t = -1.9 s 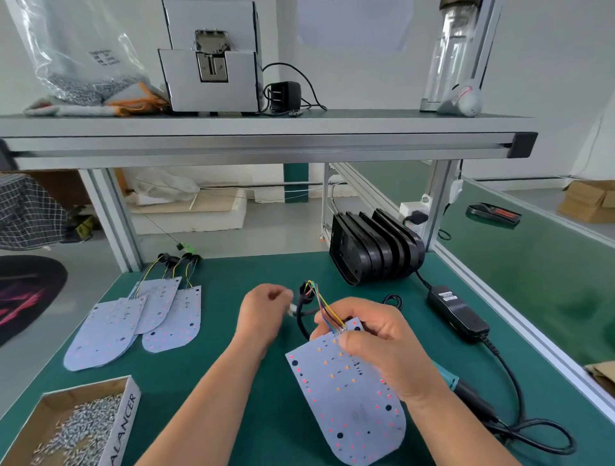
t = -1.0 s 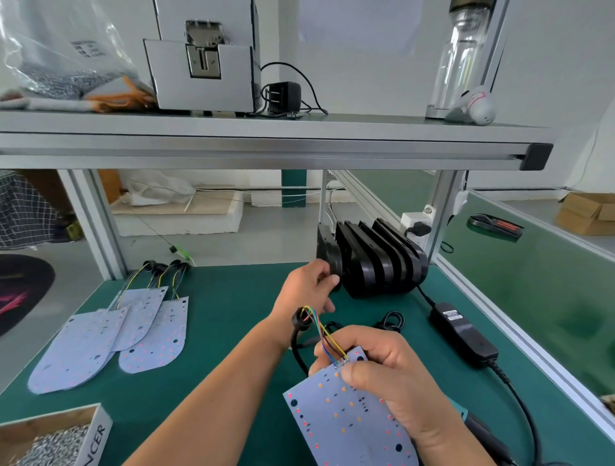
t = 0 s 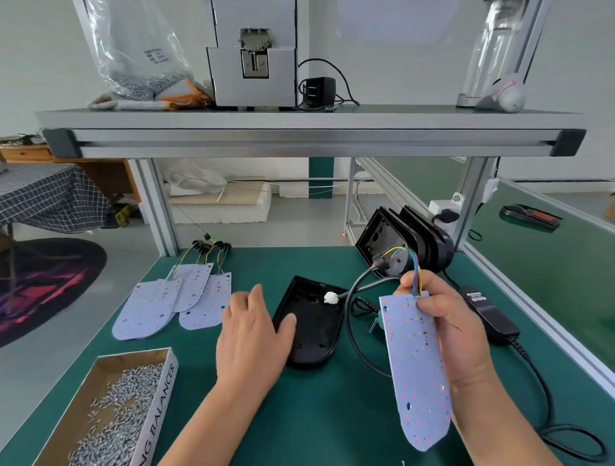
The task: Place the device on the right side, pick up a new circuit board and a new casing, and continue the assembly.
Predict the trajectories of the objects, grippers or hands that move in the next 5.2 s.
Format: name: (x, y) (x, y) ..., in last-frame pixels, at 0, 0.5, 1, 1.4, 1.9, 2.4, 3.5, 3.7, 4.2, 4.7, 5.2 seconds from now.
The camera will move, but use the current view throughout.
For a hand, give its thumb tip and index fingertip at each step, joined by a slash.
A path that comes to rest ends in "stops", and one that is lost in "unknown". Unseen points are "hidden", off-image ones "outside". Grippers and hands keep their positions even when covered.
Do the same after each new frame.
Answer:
white LED circuit board with cable: (416, 370) (401, 364) (402, 378) (405, 350) (384, 379) (374, 391) (382, 351) (412, 363) (393, 388) (368, 399) (350, 382)
black plastic casing: (311, 322) (297, 326) (301, 330) (290, 317) (300, 326) (307, 313) (275, 306) (268, 304) (286, 289) (281, 289) (274, 306)
left hand: (288, 313)/(263, 293) (270, 317)/(275, 308) (288, 316)/(290, 294) (274, 308)/(277, 280) (294, 318)/(307, 294) (299, 311)/(301, 291) (265, 297)/(266, 300) (254, 294)/(257, 296) (270, 300)/(292, 297) (263, 290)/(285, 283) (263, 322)/(260, 298)
right hand: (417, 306)/(398, 287) (400, 307)/(384, 288) (399, 316)/(381, 297) (410, 299)/(390, 280) (380, 318)/(362, 298) (354, 317)/(351, 322) (392, 283)/(380, 287) (389, 294)/(392, 296) (348, 303)/(335, 295) (331, 306)/(341, 325) (364, 294)/(361, 306)

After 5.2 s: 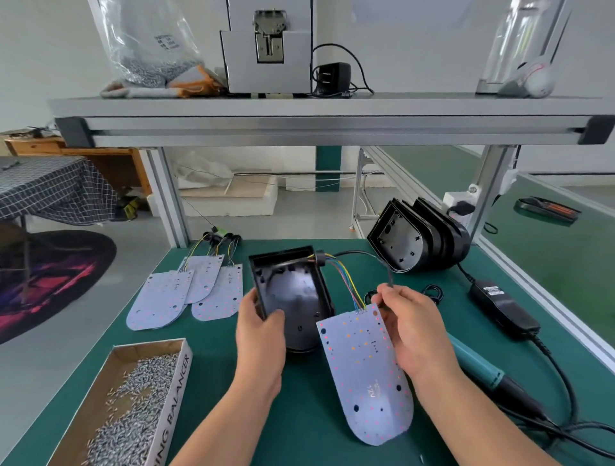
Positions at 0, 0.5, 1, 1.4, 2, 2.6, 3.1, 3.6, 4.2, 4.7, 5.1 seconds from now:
white LED circuit board with cable: (365, 375) (358, 368) (269, 307) (313, 331) (298, 321) (292, 338) (307, 343) (340, 348) (340, 360) stops
black plastic casing: (292, 298) (339, 289) (265, 253) (330, 263) (327, 282) (335, 320) (349, 316) (326, 278) (329, 297) (334, 288) (340, 292)
left hand: (276, 314)/(273, 290) (337, 312)/(330, 333) (239, 306)/(248, 309) (287, 294)/(294, 309) (274, 276)/(300, 293) (289, 284)/(292, 307) (295, 284)/(296, 304) (333, 307)/(323, 304) (316, 303)/(306, 263) (333, 310)/(331, 268) (342, 318)/(334, 269)
right hand: (379, 287)/(376, 299) (401, 280)/(396, 291) (414, 313)/(411, 332) (353, 308)/(344, 266) (341, 300)/(347, 315) (342, 319)/(328, 317) (354, 319)/(336, 322) (357, 269)/(359, 263) (354, 276)/(355, 260) (354, 274)/(362, 283) (357, 269)/(358, 274)

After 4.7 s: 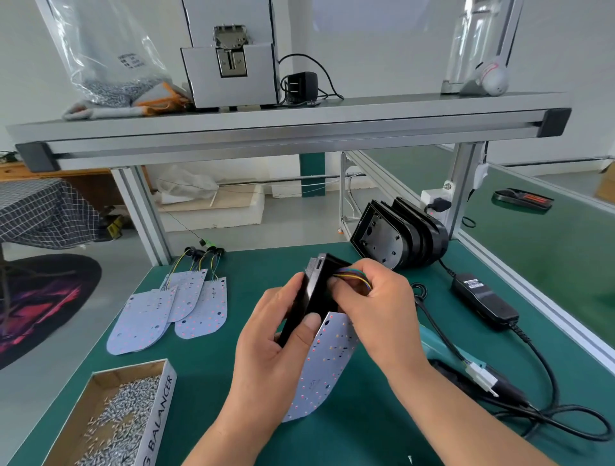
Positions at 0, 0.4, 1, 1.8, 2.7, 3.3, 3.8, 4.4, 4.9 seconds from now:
white LED circuit board with cable: (324, 365) (324, 370) (322, 369) (321, 372) (318, 368) (319, 365) (317, 362) (320, 360) (304, 371)
black plastic casing: (310, 296) (317, 299) (318, 301) (320, 301) (310, 296) (312, 296) (309, 300) (323, 289) (314, 296)
left hand: (311, 318)/(306, 276) (321, 325)/(310, 277) (323, 326)/(313, 277) (330, 330)/(319, 274) (312, 319)/(300, 269) (319, 325)/(309, 274) (322, 328)/(311, 277) (304, 315)/(302, 277) (279, 313)/(297, 298)
right hand: (332, 280)/(339, 288) (333, 274)/(334, 279) (338, 279)/(343, 287) (333, 275)/(338, 288) (333, 277)/(329, 275) (335, 273)/(337, 283) (329, 279)/(346, 300) (368, 262)/(356, 275) (356, 283)/(340, 269)

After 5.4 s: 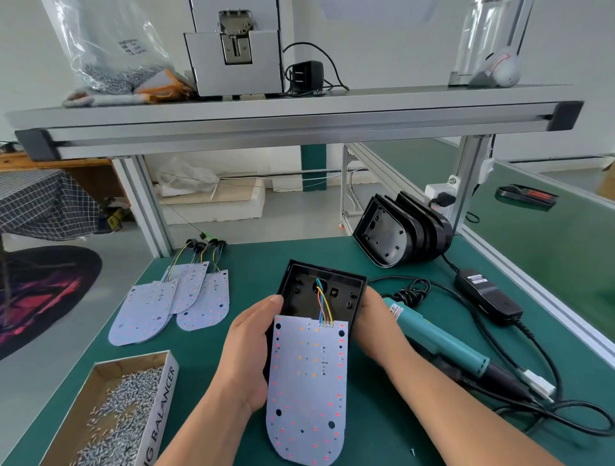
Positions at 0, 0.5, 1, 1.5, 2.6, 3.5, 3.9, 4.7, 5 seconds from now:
white LED circuit board with cable: (307, 389) (320, 374) (307, 350) (310, 317) (315, 322) (324, 314) (331, 339) (347, 393) (354, 413)
black plastic casing: (320, 298) (310, 288) (274, 286) (291, 290) (317, 319) (322, 314) (340, 315) (348, 351) (343, 351)
left hand: (281, 298)/(292, 300) (292, 299)/(297, 302) (249, 289)/(258, 317) (273, 287)/(289, 300) (302, 307)/(294, 291) (307, 317)/(303, 288) (342, 347)/(336, 302) (313, 325)/(315, 323) (300, 310)/(300, 313)
right hand: (339, 304)/(323, 305) (337, 299)/(325, 301) (323, 324)/(323, 322) (341, 298)/(342, 284) (345, 285)/(351, 254) (335, 284)/(349, 253) (338, 299)/(336, 265) (362, 291)/(343, 282) (359, 292)/(341, 283)

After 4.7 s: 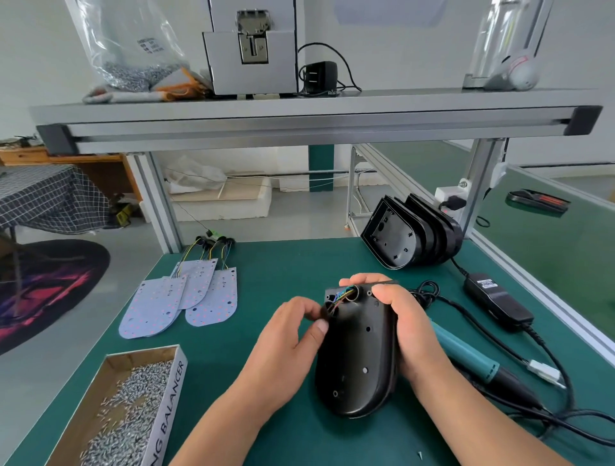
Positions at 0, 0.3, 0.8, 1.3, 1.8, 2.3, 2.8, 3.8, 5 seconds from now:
white LED circuit board with cable: (355, 392) (361, 413) (358, 411) (358, 415) (361, 434) (359, 438) (361, 438) (339, 374) hidden
black plastic casing: (357, 351) (351, 351) (350, 351) (342, 351) (347, 381) (353, 389) (364, 392) (340, 310) (323, 309)
left hand: (321, 324)/(324, 322) (309, 308)/(310, 312) (312, 314)/(312, 316) (301, 297)/(305, 303) (309, 306)/(315, 319) (321, 311)/(325, 325) (346, 327)/(352, 332) (340, 323)/(346, 304) (349, 333)/(310, 270)
right hand: (372, 291)/(352, 282) (368, 293)/(350, 284) (362, 293)/(350, 288) (362, 294)/(357, 268) (322, 305)/(318, 296) (328, 320)/(322, 312) (337, 318)/(333, 310) (369, 279)/(361, 256) (345, 296)/(342, 272)

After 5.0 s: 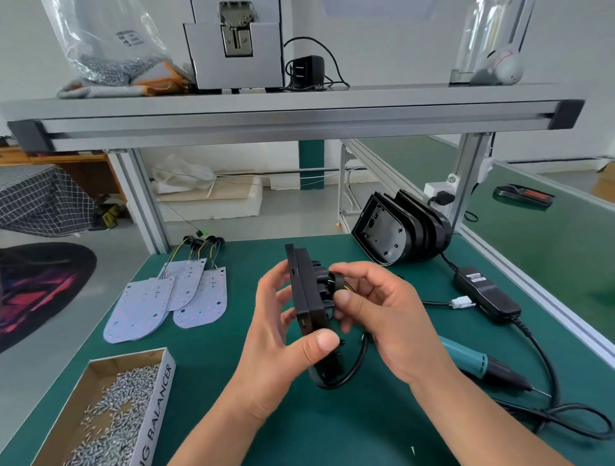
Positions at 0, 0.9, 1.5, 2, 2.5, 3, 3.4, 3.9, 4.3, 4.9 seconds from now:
white LED circuit board with cable: hidden (315, 336) hidden hidden hidden hidden hidden hidden hidden (301, 318)
black plastic casing: (313, 307) (321, 303) (328, 308) (323, 311) (325, 312) (326, 309) (331, 312) (324, 306) (322, 305) (316, 301)
left hand: (339, 330)/(300, 268) (358, 347)/(302, 265) (363, 363)/(308, 258) (353, 354)/(301, 258) (356, 355)/(307, 258) (356, 355)/(305, 254) (358, 358)/(313, 254) (354, 349)/(307, 251) (353, 349)/(308, 246) (350, 341)/(296, 241)
right hand: (335, 293)/(331, 269) (349, 282)/(338, 272) (351, 282)/(339, 280) (349, 287)/(338, 273) (347, 293)/(337, 280) (349, 288)/(340, 285) (354, 289)/(350, 293) (347, 286)/(336, 280) (348, 285)/(340, 285) (347, 288)/(341, 272)

